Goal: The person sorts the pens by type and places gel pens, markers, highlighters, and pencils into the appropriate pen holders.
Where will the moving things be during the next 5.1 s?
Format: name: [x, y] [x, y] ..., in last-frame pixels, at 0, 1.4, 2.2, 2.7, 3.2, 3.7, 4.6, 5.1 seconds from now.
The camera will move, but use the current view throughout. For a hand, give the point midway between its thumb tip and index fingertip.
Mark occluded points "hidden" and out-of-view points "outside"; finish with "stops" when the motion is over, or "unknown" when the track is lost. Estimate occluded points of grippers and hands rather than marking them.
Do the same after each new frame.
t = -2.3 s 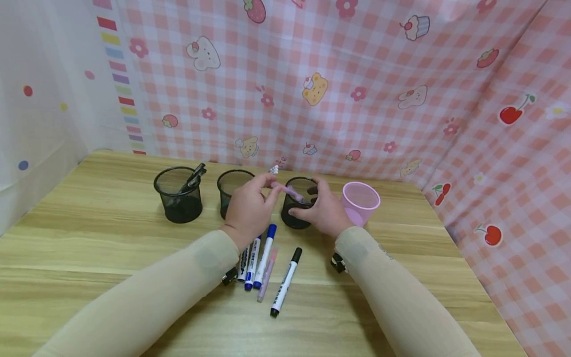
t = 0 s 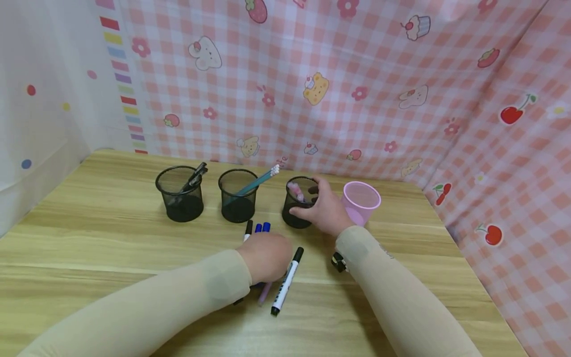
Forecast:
pink-purple highlighter pen: [267, 288] [283, 224] [283, 180] [282, 182] [288, 189] [296, 194] [305, 194] [305, 194]
left hand: [278, 260] [287, 197] [270, 167] [273, 173] [278, 178] [282, 182] [284, 188] [284, 191]

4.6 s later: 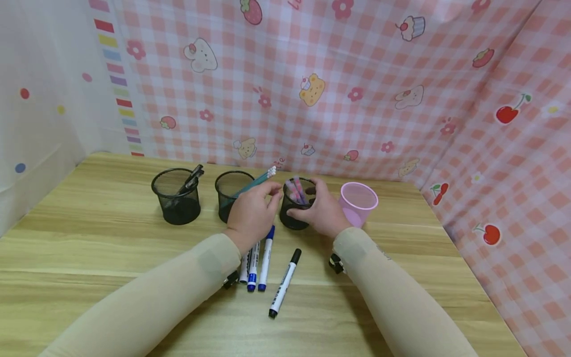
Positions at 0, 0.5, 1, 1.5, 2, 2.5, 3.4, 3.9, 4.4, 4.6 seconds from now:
white marker with black cap: [244, 266] [244, 266] [244, 266] [244, 266] [244, 266] [244, 266] [244, 255] [242, 256] stops
left hand: [281, 189] [281, 192] [279, 199] [264, 212] [250, 220] [247, 230] [250, 231] [249, 229] [251, 226] [251, 225]
right hand: [297, 193] [297, 193] [297, 193] [298, 192] [309, 188] [351, 182] [349, 196] stops

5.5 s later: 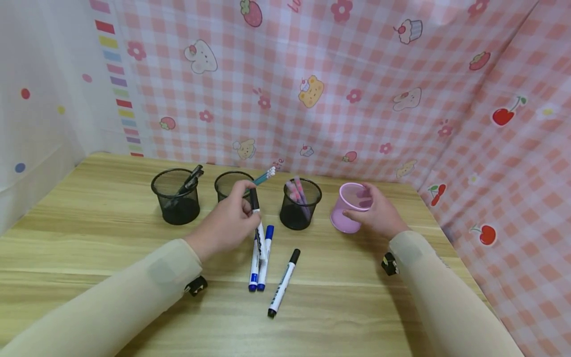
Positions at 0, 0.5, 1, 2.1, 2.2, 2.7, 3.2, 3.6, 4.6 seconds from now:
white marker with black cap: [259, 229] [278, 204] [303, 187] [337, 189] [340, 191] [347, 197] stops
left hand: [259, 198] [265, 182] [285, 172] [324, 177] [327, 178] [333, 187] [335, 190] [334, 190] [258, 229]

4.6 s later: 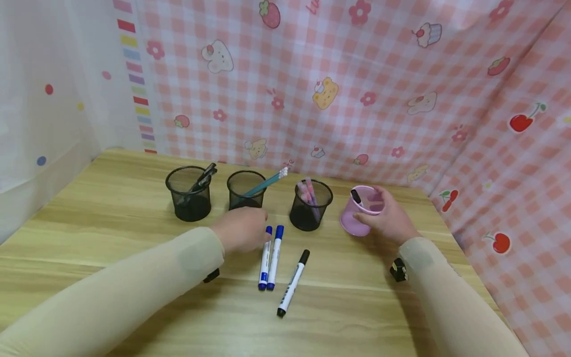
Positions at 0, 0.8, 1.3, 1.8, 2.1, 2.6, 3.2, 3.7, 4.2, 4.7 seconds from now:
white marker with blue cap: [265, 258] [265, 258] [263, 259] [261, 259] [257, 259] [257, 253] [261, 241] [275, 231] [286, 214] [295, 196]
left hand: [268, 228] [268, 237] [269, 234] [265, 235] [265, 233] [266, 225] [270, 213] [275, 202] [277, 191] [280, 180]

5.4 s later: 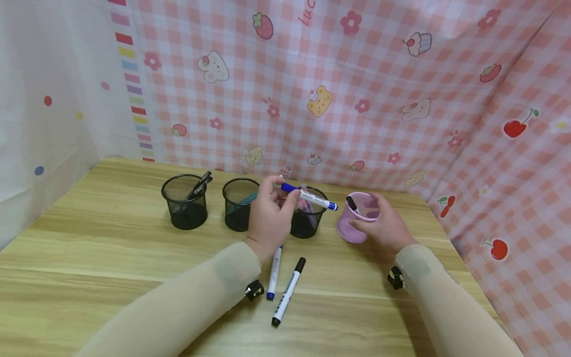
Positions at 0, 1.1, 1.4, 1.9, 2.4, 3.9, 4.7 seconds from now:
white marker with blue cap: [310, 196] [337, 198] [341, 200] [348, 203] [357, 210] stops
left hand: [292, 186] [321, 189] [326, 190] [333, 190] [336, 191] [275, 247] [279, 248]

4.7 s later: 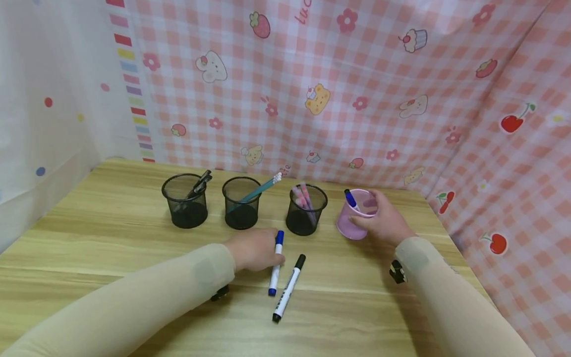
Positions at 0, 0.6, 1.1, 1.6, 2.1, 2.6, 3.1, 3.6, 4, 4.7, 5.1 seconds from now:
white marker with blue cap: [276, 263] [272, 265] [274, 260] [275, 252] [278, 248] [281, 243] [289, 234] [295, 225] [302, 217] [313, 202] [320, 193]
left hand: [279, 246] [280, 238] [281, 233] [283, 227] [284, 223] [285, 216] [290, 207] [293, 199] [296, 192] [302, 181] [307, 176]

